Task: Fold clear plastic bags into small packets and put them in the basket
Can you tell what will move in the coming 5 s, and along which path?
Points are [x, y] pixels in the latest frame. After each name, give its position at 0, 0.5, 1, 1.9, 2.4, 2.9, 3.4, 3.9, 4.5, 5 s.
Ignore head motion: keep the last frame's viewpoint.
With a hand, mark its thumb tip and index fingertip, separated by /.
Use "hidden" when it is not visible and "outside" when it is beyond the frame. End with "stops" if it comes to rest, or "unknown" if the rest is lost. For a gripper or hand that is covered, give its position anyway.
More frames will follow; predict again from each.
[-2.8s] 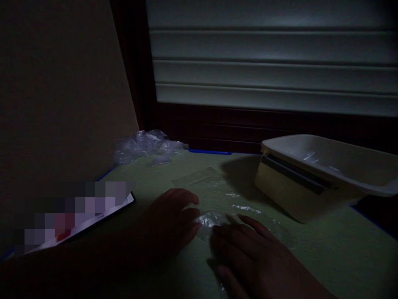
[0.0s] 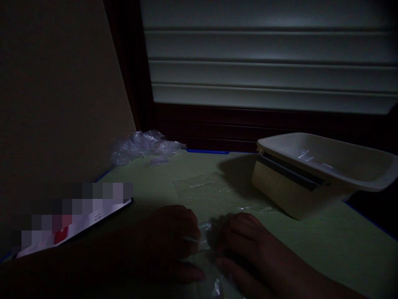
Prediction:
left hand: [209, 272]/[189, 258] [205, 276]/[185, 267] [204, 271]/[182, 263] [196, 234]/[204, 223] [187, 222]/[202, 215] [196, 233]/[204, 236] [191, 264]/[209, 254] unknown
right hand: [220, 257]/[217, 261] [220, 238]/[224, 236] [226, 223]/[224, 222] [221, 256]/[208, 256] [240, 234]/[226, 231] [219, 262]/[214, 261] [213, 275]/[216, 277] [220, 274]/[215, 271] [227, 253]/[228, 250] [233, 235]/[238, 244]

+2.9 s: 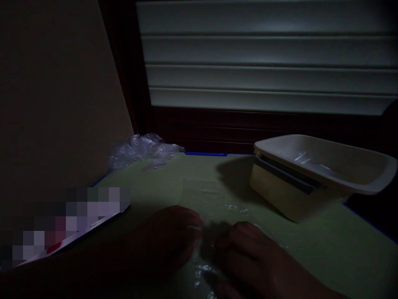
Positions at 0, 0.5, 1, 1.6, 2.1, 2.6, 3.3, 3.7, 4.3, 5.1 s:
clear plastic bag: [216, 223] [218, 224] [217, 224] [215, 226] [214, 229] [214, 223] [211, 226] [207, 222] stops
left hand: [194, 239]/[202, 242] [188, 272]/[206, 261] unknown
right hand: [217, 270]/[212, 268] [211, 283]/[214, 286] [217, 283]/[213, 279] [226, 259]/[226, 257] [231, 241]/[236, 250] [215, 266]/[211, 274] [239, 247]/[221, 241] [235, 262]/[212, 247] [214, 280]/[217, 286] [227, 259]/[220, 265]

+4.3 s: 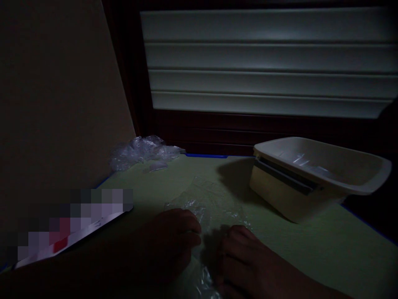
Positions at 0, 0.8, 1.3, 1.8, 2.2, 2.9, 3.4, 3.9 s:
clear plastic bag: [210, 223] [209, 221] [211, 219] [211, 216] [211, 215] [212, 213] [207, 211] [207, 213]
left hand: [186, 249]/[201, 252] [202, 250]/[197, 257] [190, 229]/[204, 212] [192, 246]/[202, 250] [186, 234]/[196, 236] [191, 232]/[201, 226] [186, 242]/[200, 249] [182, 247]/[204, 250]
right hand: [216, 278]/[219, 285] [229, 257]/[222, 263] [230, 270]/[215, 279] [213, 272]/[202, 265] [213, 274]/[201, 265] [214, 278]/[199, 269] [231, 251]/[209, 233] [222, 247]/[211, 243]

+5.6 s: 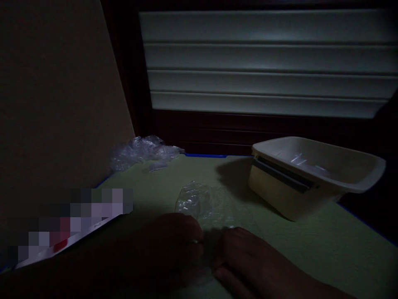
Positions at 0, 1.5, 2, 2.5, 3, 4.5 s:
clear plastic bag: [209, 219] [209, 215] [211, 210] [211, 215] stops
left hand: [203, 273]/[197, 257] [192, 243]/[208, 246] [187, 252]/[205, 254] [187, 254]/[203, 251] [185, 250]/[203, 250] [179, 225]/[193, 213]
right hand: [218, 267]/[212, 272] [229, 235]/[223, 234] [221, 264]/[206, 235] [243, 277]/[237, 243] [235, 264]/[233, 239] [211, 292]/[201, 241]

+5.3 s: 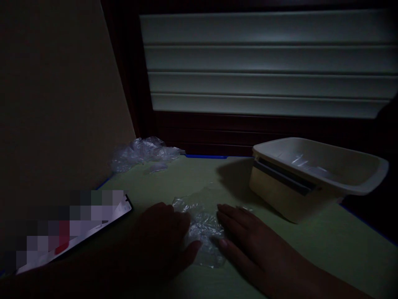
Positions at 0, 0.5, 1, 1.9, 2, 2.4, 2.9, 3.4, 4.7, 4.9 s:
clear plastic bag: [205, 228] [209, 238] [211, 247] [221, 256] [221, 256] [225, 253] [226, 255] [223, 258] [224, 263] [219, 264]
left hand: [196, 235]/[189, 227] [189, 225]/[195, 228] unknown
right hand: [222, 240]/[214, 215] [229, 223]/[214, 211] [228, 221]/[216, 214] [233, 211]/[230, 214] [233, 208]/[232, 214] [235, 202]/[237, 204] [232, 207]/[230, 202] [236, 208]/[234, 214] [236, 217]/[220, 215] [207, 223]/[199, 222]

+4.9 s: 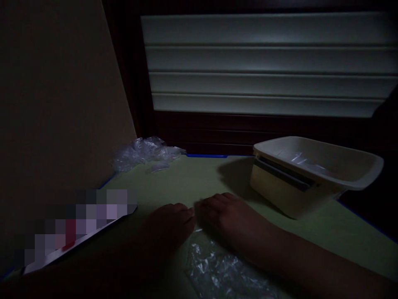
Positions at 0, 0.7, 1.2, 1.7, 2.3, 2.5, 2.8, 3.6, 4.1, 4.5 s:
clear plastic bag: [223, 259] [230, 256] [231, 256] [230, 257] [230, 251] [229, 252] [226, 250] [224, 257] [223, 262] [216, 262]
left hand: [187, 221]/[197, 226] [184, 228]/[197, 223] [186, 216]/[197, 218] [193, 220]/[196, 219] [198, 225]/[195, 220] [197, 224]/[196, 221] [194, 217]/[195, 222] [193, 221]/[198, 227] [192, 225]/[197, 237] [190, 228]/[196, 238]
right hand: [210, 220]/[202, 219] [257, 215]/[241, 213] [245, 205]/[240, 209] [242, 206]/[240, 208] [244, 205]/[246, 208] [243, 205]/[246, 208] [245, 218]/[239, 207] [249, 227]/[247, 228] [256, 237]/[247, 249] outside/[218, 236]

